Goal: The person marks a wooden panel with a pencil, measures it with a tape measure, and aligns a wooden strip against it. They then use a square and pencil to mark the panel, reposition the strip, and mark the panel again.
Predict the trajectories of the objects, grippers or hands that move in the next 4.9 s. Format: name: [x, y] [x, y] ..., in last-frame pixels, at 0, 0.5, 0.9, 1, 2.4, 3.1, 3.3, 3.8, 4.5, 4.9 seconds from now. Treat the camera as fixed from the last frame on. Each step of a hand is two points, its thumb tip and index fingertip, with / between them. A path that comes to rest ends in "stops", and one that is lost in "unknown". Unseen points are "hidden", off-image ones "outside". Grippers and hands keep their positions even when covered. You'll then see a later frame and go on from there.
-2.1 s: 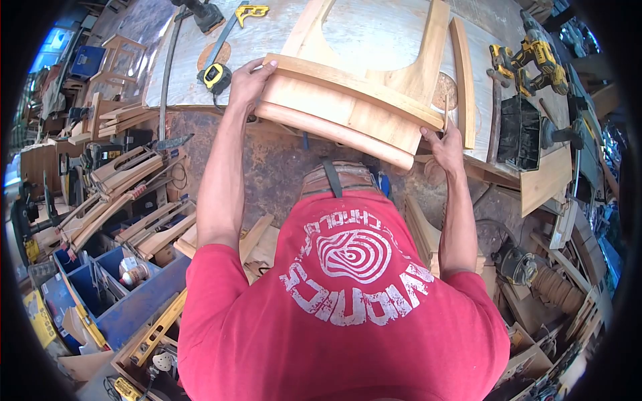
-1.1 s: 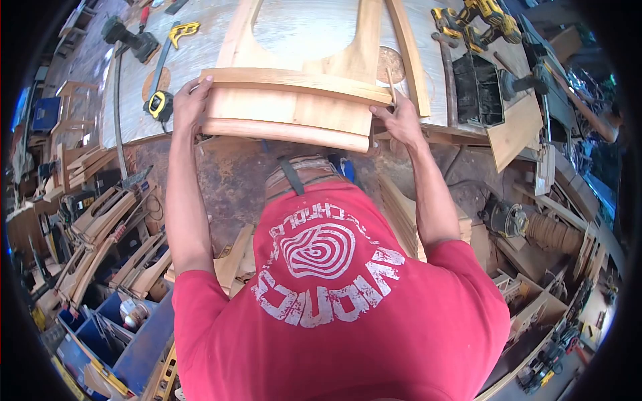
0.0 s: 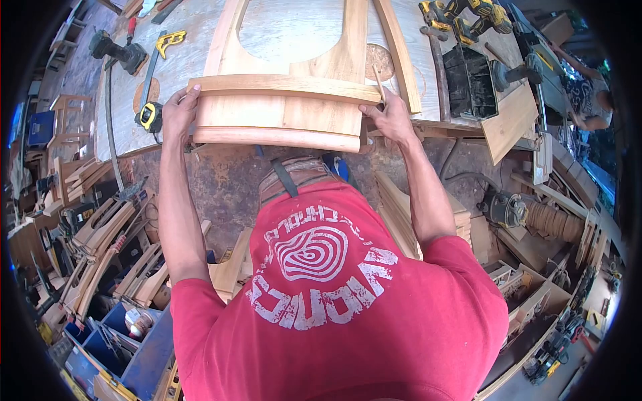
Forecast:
pencil: [379, 82] [378, 87] [374, 88] [374, 89] [373, 86] [378, 87] [378, 88] [377, 92] [429, 38] [234, 42]
left hand: [197, 85]/[192, 91] [197, 86]/[178, 86] [195, 88]/[182, 95] [194, 89]/[182, 96] [197, 89]/[185, 97] [197, 88]/[184, 97] [197, 88]/[184, 96] [218, 83]/[197, 86] [267, 93]/[199, 91] [267, 95]/[197, 91]
right hand: [361, 107]/[369, 88] [360, 108]/[366, 89] [361, 108]/[365, 93] [360, 108]/[366, 94] [362, 108]/[365, 91] [361, 108]/[364, 93] [360, 107]/[364, 92] [361, 109]/[364, 94] [394, 43]/[382, 44] [224, 44]/[220, 55]

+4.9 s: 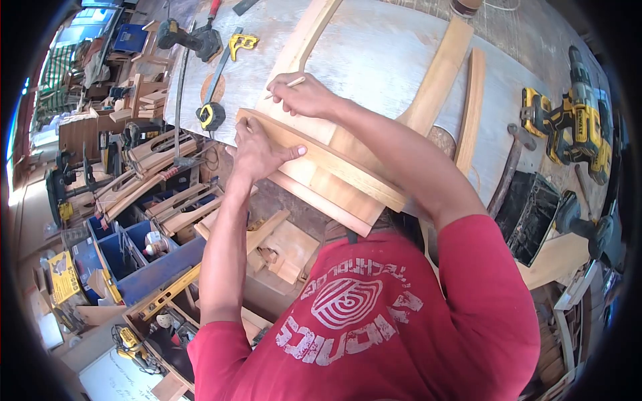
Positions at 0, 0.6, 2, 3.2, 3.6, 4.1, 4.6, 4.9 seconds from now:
curved wooden strip: [324, 156] [325, 157] [323, 153] [338, 133] stops
pencil: [287, 87] [356, 138] [412, 210] [423, 210] [424, 207] stops
left hand: [304, 155]/[247, 121] [304, 153]/[248, 121] [255, 127]/[252, 102] [264, 104]/[260, 103] stops
right hand: [273, 92]/[271, 97] [346, 145]/[351, 145] [389, 207]/[406, 188] [407, 182]/[414, 180] [409, 176]/[413, 184] [407, 175]/[414, 184] [408, 180]/[417, 179] [409, 180]/[419, 177]

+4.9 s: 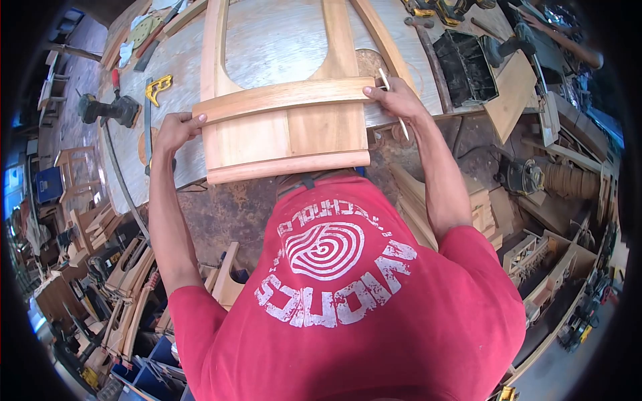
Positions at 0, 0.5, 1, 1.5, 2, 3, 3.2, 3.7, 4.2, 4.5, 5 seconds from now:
pencil: [393, 102] [393, 103] [393, 104] [393, 104] [396, 101] [392, 96] [415, 34] [218, 67] [265, 45] [229, 50] [283, 54]
left hand: [206, 115]/[200, 120] [207, 113]/[201, 120] [206, 116]/[200, 122] [207, 116]/[201, 120] [209, 114]/[201, 119] [270, 101]/[226, 115] [269, 103]/[221, 116] [264, 108]/[210, 109] [266, 105]/[216, 118] [262, 107]/[216, 122] [266, 106]/[227, 124]
right hand: [365, 91]/[369, 90] [366, 94]/[370, 89] [364, 92]/[370, 93] [363, 88]/[370, 94] [368, 89]/[373, 93] [368, 85]/[372, 86] [389, 24]/[379, 34] [212, 71]/[207, 77] [265, 55]/[268, 60] [228, 49]/[220, 56] [280, 60]/[281, 67]

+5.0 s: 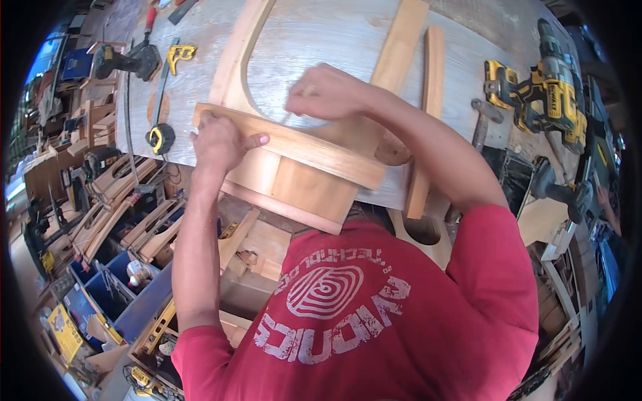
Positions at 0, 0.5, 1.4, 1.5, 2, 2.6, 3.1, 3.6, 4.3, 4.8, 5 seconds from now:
wooden panel with U-shaped cutout: [283, 157] [283, 157] [283, 157] [283, 157] [283, 157] [283, 157] [283, 157] [283, 157] [296, 148] [316, 143] [321, 141]
curved wooden strip: [291, 143] [291, 145] [291, 145] [292, 145] [291, 145] [291, 145] [296, 147] [314, 89] [431, 151] stops
pencil: [303, 98] [333, 119] [359, 117] [346, 120] [403, 121] [420, 134] [362, 165] [383, 154] [377, 199] [357, 226] [361, 223]
left hand: [267, 142]/[225, 140] [262, 139]/[221, 134] [262, 141]/[218, 131] [262, 141]/[219, 134] [262, 140]/[219, 133] [263, 140]/[221, 137] [265, 140]/[222, 136] [204, 169]/[183, 150] [206, 175]/[205, 164] [185, 180]/[174, 168] [169, 165]/[145, 155]
right hand: [293, 108]/[295, 110] [331, 122]/[321, 117] [360, 125]/[346, 119] [343, 126]/[331, 121] [393, 137]/[389, 138] [403, 149]/[420, 152] [353, 176]/[368, 157] [354, 170]/[387, 147] [363, 198]/[385, 192] [336, 224]/[362, 214] [336, 223]/[363, 211]

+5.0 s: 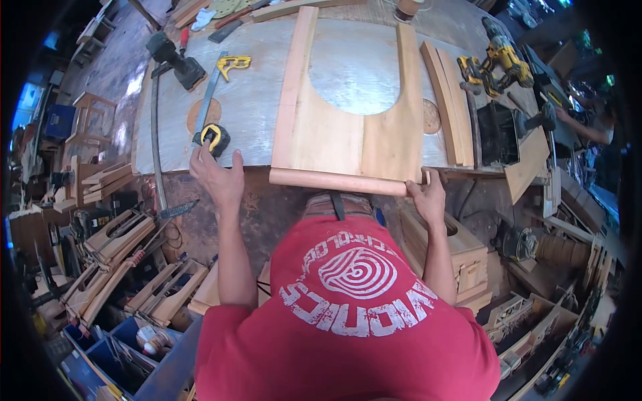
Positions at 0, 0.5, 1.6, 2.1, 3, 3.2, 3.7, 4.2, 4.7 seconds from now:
wooden panel with U-shaped cutout: [362, 140] [362, 141] [458, 106] [445, 106] [364, 141] [360, 144] stops
curved wooden strip: [458, 105] [458, 105] [458, 105] [458, 103] [456, 98] [457, 104] [481, 67] [355, 58] [336, 64]
pencil: [427, 177] [428, 176] hidden hidden [462, 118] [466, 111] hidden hidden hidden
left hand: [237, 154]/[208, 141] [234, 131]/[206, 119] [457, 209]/[433, 163] [434, 203]/[400, 164] [294, 179]/[287, 174] [292, 178]/[275, 173] [294, 155]/[274, 131] [283, 135]/[284, 92] [283, 132]/[281, 100]
right hand: [410, 184]/[424, 170] [408, 182]/[421, 170] [434, 165]/[425, 165] [433, 163]/[426, 164] [450, 118]/[463, 122] [455, 117]/[470, 119] [468, 87]/[464, 85] [297, 111]/[302, 89] [278, 116]/[284, 95]

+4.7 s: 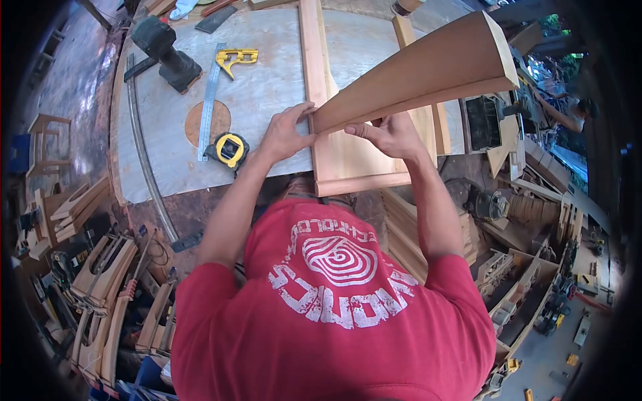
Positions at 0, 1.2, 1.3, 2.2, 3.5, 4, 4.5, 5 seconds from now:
curved wooden strip: [406, 82] [396, 79] [395, 79] [398, 80] [362, 54] [303, 43] [291, 46] [298, 41]
pencil: hidden [409, 102] [409, 102] [409, 103] [415, 134] [362, 141] [372, 150] [391, 155]
left hand: [315, 137]/[310, 102] [315, 138]/[306, 99] [316, 138]/[304, 97] [316, 137]/[303, 99] [320, 134]/[319, 109] [328, 135]/[328, 116] [332, 136]/[331, 120] [328, 137]/[325, 118]
right hand: [345, 129]/[347, 106] [342, 125]/[348, 100] [342, 125]/[348, 99] [344, 126]/[348, 98] [439, 115]/[408, 100] [363, 133]/[353, 129] [369, 139]/[360, 137] [388, 146]/[382, 152]

